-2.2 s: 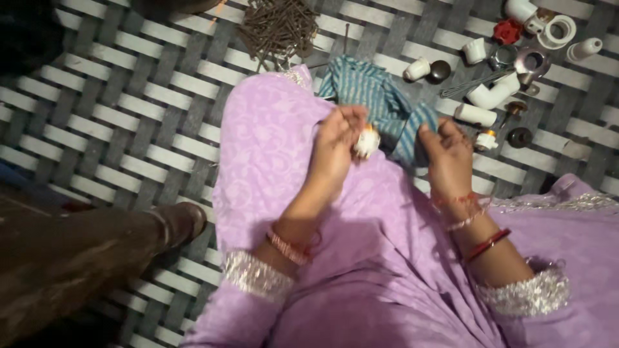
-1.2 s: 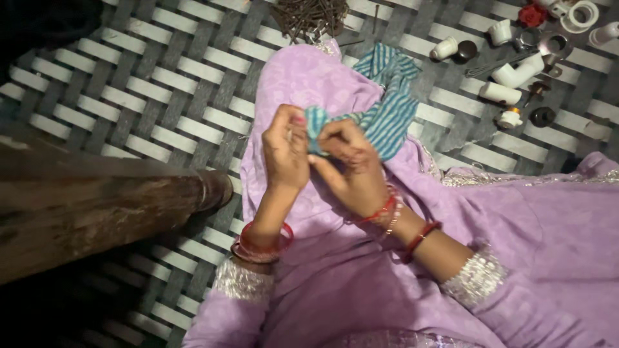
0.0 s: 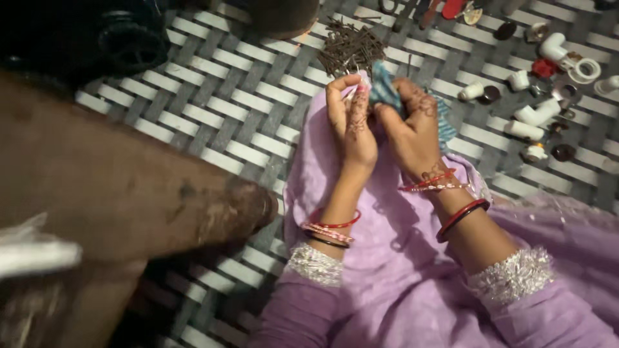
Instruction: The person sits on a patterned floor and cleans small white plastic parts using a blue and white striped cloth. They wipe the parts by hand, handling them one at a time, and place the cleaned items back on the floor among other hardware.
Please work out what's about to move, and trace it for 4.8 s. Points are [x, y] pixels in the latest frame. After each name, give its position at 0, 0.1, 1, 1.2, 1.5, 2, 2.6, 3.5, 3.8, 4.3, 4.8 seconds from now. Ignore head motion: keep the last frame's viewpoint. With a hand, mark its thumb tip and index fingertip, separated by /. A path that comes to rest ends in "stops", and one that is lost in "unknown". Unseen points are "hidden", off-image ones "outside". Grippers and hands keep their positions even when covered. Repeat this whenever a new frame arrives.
blue and white striped cloth: [389, 92] [383, 90] [357, 68] [357, 77] [380, 101] [404, 71] [416, 84] [440, 88] [444, 90] [440, 95] [435, 99]
white plastic part with orange tip: hidden [348, 95] [334, 92] [334, 103] [337, 96] [379, 70] [391, 86] [415, 93] [419, 94] [421, 95] [415, 89]
left hand: [360, 95]/[359, 89] [357, 88]/[355, 81] [334, 91]/[325, 80] [338, 102]/[325, 91] [343, 90]/[338, 82] [369, 56]/[383, 64] [395, 78]/[392, 78] [417, 90]/[415, 82] [419, 86]/[423, 90] [421, 89]/[421, 85] [415, 90]/[410, 84]
right hand: [381, 112]/[381, 110] [377, 103]/[378, 99] [354, 78]/[353, 77] [356, 84]/[351, 84] [392, 78]/[388, 82] [408, 71]/[404, 64] [407, 94]/[412, 97] [441, 111]/[440, 87] [441, 111]/[441, 95] [443, 100]/[442, 95] [446, 99]/[443, 97]

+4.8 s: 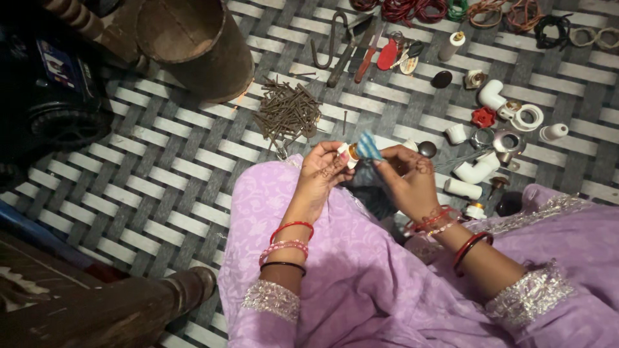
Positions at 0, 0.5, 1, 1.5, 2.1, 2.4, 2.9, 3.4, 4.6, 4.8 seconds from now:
blue and white striped cloth: [367, 164] [368, 168] [374, 160] [374, 162] [377, 166] [373, 163] [379, 169] [373, 165] [380, 167] [380, 162]
white plastic part with orange tip: [348, 154] [348, 153] [360, 166] [362, 170] [365, 169] [360, 170] [363, 170] [354, 165] [361, 163] [358, 162]
left hand: [346, 156]/[345, 147] [338, 150]/[341, 146] [355, 164]/[358, 155] [357, 167]/[359, 161] [361, 173]/[359, 159] [358, 163]/[365, 169] [363, 180]/[363, 159] [361, 172]/[360, 156] [362, 173]/[361, 155] [358, 167]/[361, 160]
right hand: [377, 165]/[375, 162] [375, 168]/[380, 168] [378, 167]/[379, 164] [378, 174]/[381, 162] [376, 174]/[375, 171] [383, 175]/[382, 166] [373, 177]/[371, 165] [381, 170]/[377, 162] [371, 175]/[373, 173] [367, 178]/[374, 178]

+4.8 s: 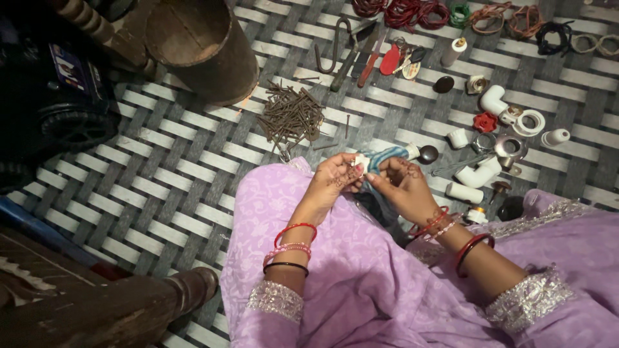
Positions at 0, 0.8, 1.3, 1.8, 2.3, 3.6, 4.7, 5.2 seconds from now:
left hand: [360, 167]/[364, 161] [363, 168]/[366, 159] [355, 161]/[360, 157] [362, 168]/[364, 159] [356, 158]/[361, 156] [360, 163]/[361, 143] [363, 173]/[367, 160] [364, 175]/[363, 154]
right hand: [370, 178]/[376, 179] [372, 178]/[384, 183] [384, 166]/[384, 167] [373, 175]/[368, 169] [400, 154]/[403, 165] [399, 159]/[399, 159] [379, 169]/[384, 169] [391, 160]/[392, 152]

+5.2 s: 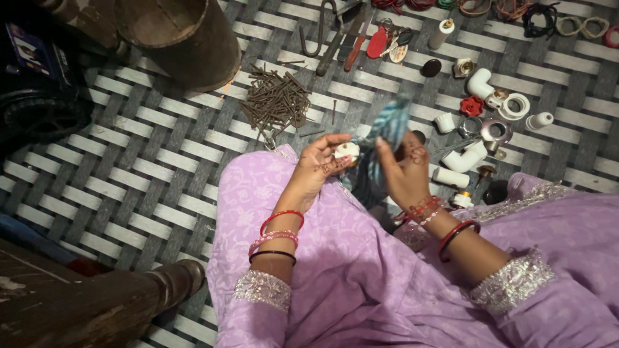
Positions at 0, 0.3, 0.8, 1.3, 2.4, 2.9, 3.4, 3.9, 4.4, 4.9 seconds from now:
blue and white striped cloth: [379, 145] [362, 149] [356, 150] [359, 149] [360, 145] [355, 147] [368, 151] [355, 154] stops
white plastic part with orange tip: [347, 152] [346, 157] [342, 156] [342, 154] [340, 146] [347, 160] [347, 149] [346, 165] [348, 157] [346, 154]
left hand: [351, 160]/[350, 138] [351, 163]/[351, 148] [350, 165]/[348, 144] [349, 162]/[343, 143] [338, 150]/[336, 139] [344, 154]/[341, 145] [344, 155]/[341, 139] [345, 153]/[346, 146] [346, 156]/[348, 144] [343, 149]/[346, 141]
right hand: [378, 142]/[379, 135] [365, 152]/[360, 149] [355, 160]/[359, 149] [358, 159]/[366, 153] [368, 149]/[370, 147] [357, 161]/[360, 154] [377, 143]/[378, 143] [358, 165]/[357, 156] [362, 158]/[366, 155] [358, 160]/[371, 155]

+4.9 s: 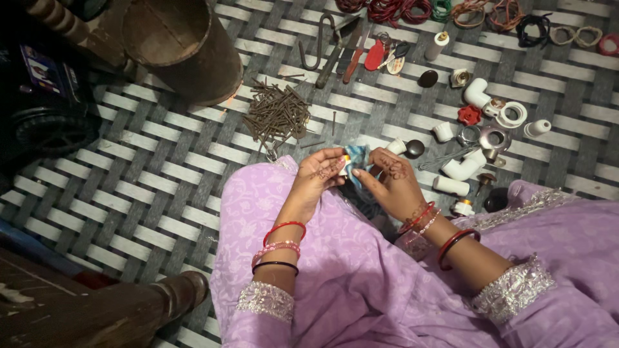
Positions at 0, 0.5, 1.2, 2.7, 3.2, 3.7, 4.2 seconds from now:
left hand: [342, 161]/[345, 153] [347, 170]/[345, 155] [350, 171]/[351, 154] [352, 176]/[346, 148] [349, 170]/[348, 150] [354, 180]/[348, 153] [354, 183]/[347, 151]
right hand: [357, 172]/[369, 167] [361, 168]/[364, 161] [360, 167]/[364, 174] [361, 169]/[362, 159] [366, 162]/[368, 154] [359, 171]/[366, 166] [361, 169]/[370, 158]

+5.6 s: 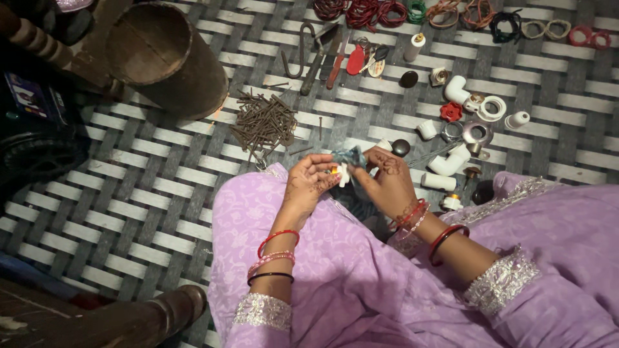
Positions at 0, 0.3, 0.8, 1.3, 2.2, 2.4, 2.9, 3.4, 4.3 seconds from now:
blue and white striped cloth: [352, 169] [344, 168] [349, 169] [351, 166] [349, 173] [349, 175] [353, 175] [371, 183] [371, 183]
white plastic part with orange tip: [340, 174] [339, 179] [346, 188] [350, 185] hidden hidden [351, 184] [344, 162] [465, 47]
left hand: [336, 177]/[331, 158] [340, 182]/[332, 156] [350, 194]/[339, 161] [349, 192]/[335, 157] [341, 182]/[327, 150] [342, 183]/[326, 151] [345, 187]/[333, 153] [333, 168]/[325, 146] [403, 84]/[390, 57]
right hand: [353, 168]/[359, 166] [346, 174]/[342, 165] [354, 173]/[359, 171] [357, 169]/[359, 169] [357, 165]/[360, 178] [358, 171]/[360, 179] [358, 174]/[354, 181] [363, 182]/[370, 164] [458, 53]/[471, 51]

